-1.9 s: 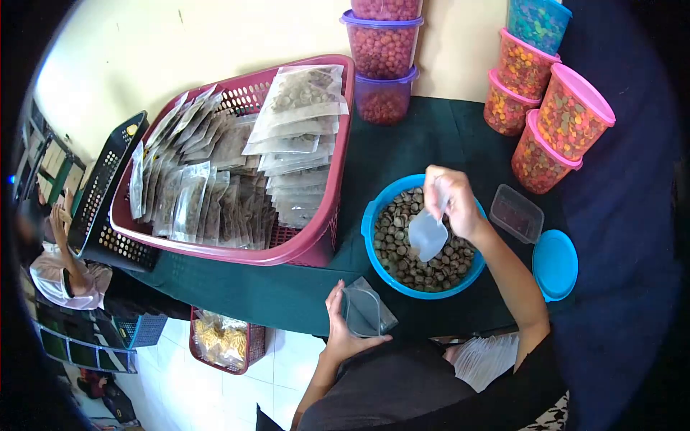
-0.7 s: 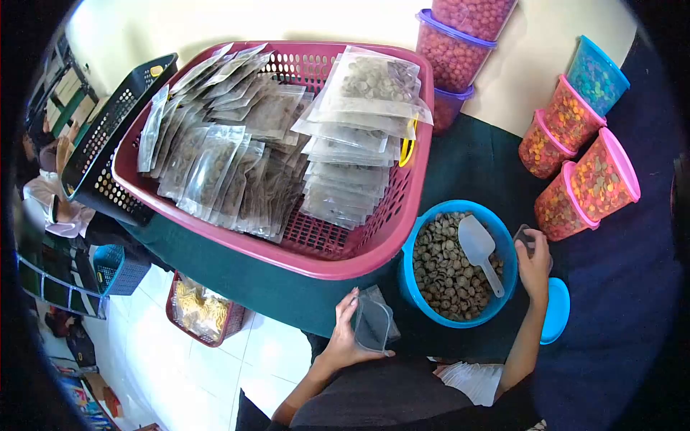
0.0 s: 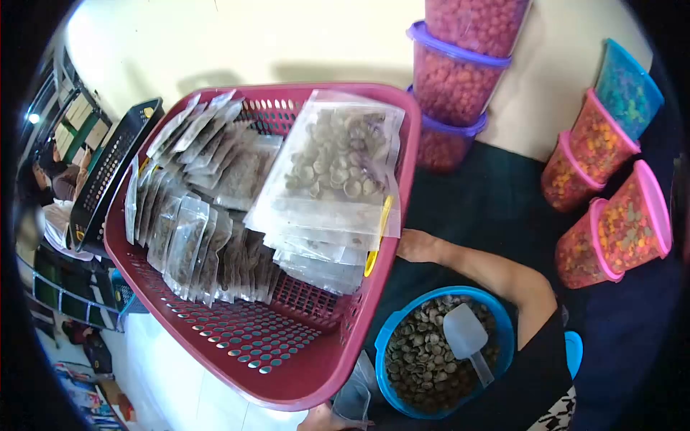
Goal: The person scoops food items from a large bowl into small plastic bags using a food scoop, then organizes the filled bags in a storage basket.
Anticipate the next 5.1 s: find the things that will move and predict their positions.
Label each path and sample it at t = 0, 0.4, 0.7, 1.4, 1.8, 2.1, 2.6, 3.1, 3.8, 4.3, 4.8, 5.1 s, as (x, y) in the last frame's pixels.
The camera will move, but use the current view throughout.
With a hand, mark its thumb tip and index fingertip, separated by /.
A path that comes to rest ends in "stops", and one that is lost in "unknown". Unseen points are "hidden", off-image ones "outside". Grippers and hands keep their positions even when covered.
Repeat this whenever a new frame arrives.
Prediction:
translucent plastic scoop: (467, 336) (467, 336) (467, 336) (468, 338) (486, 337) (496, 348) (461, 405) (456, 396) (456, 398) (458, 419) (448, 408) (439, 426)
clear empty zip bag: (355, 392) (352, 391) (356, 391) (351, 399) (349, 401) (347, 402) (341, 399) (340, 398) (337, 400) stops
left hand: (332, 396)/(345, 375) (366, 422)/(318, 372) (369, 422)/(319, 373) (353, 427)/(331, 369) (344, 428)/(339, 370) (339, 425)/(344, 374) (330, 421)/(339, 369) (330, 420)/(332, 369) (325, 421)/(324, 369) (326, 423)/(325, 372) unknown
right hand: (393, 253)/(383, 250) (409, 251)/(403, 245) (463, 362)/(462, 359) (476, 391)/(486, 379) (497, 387)/(507, 370) (505, 381)/(516, 361) (463, 413)/(492, 398) (459, 398)/(484, 399) (455, 401)/(483, 397) (462, 427)/(494, 416) (447, 410)/(478, 400) outside

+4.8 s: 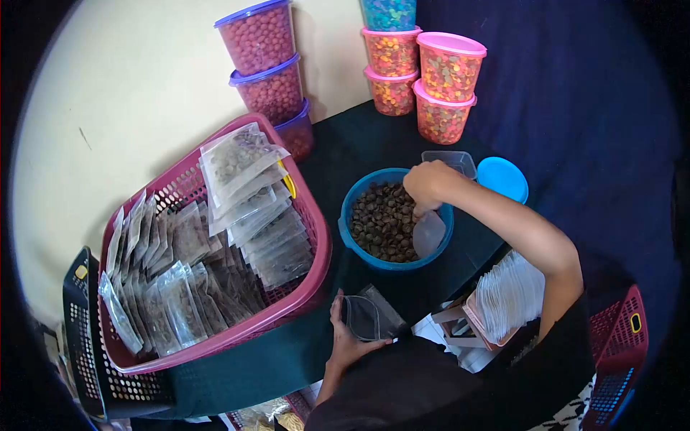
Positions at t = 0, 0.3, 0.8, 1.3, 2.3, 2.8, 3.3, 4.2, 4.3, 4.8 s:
translucent plastic scoop: (428, 232) (434, 238) (438, 227) (412, 226) (426, 239) (426, 239) (409, 225) (416, 226) stops
clear empty zip bag: (370, 315) (370, 315) (372, 313) (376, 307) (379, 299) (382, 297) (384, 293) stops
right hand: (421, 224)/(432, 203) (437, 235)/(456, 223) (450, 225)/(464, 217) (424, 232)/(436, 229) (390, 233)/(382, 227) (437, 227)/(426, 212) (440, 255)/(426, 244) (456, 217)/(450, 216) (460, 207)/(452, 207) (464, 198)/(452, 201)

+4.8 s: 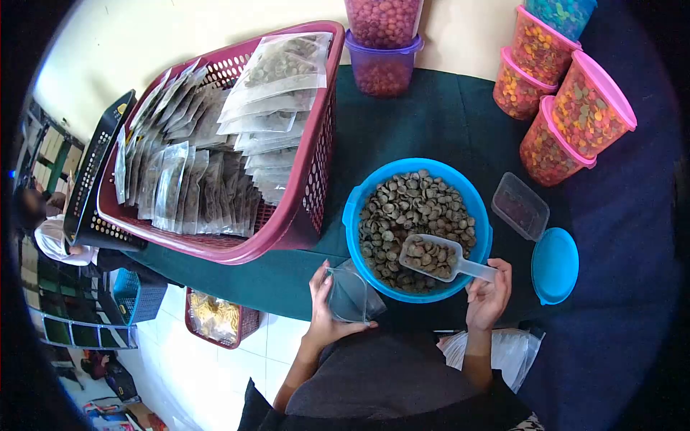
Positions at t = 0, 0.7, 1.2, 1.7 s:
translucent plastic scoop: (438, 259) (441, 261) (439, 282) (388, 310)
left hand: (373, 326)/(331, 277) (374, 328)/(333, 284) (377, 328)/(328, 284) (379, 331)/(334, 300)
right hand: (503, 270)/(489, 261) (508, 264)/(492, 273) (521, 277)/(500, 287) (479, 297)/(457, 305)

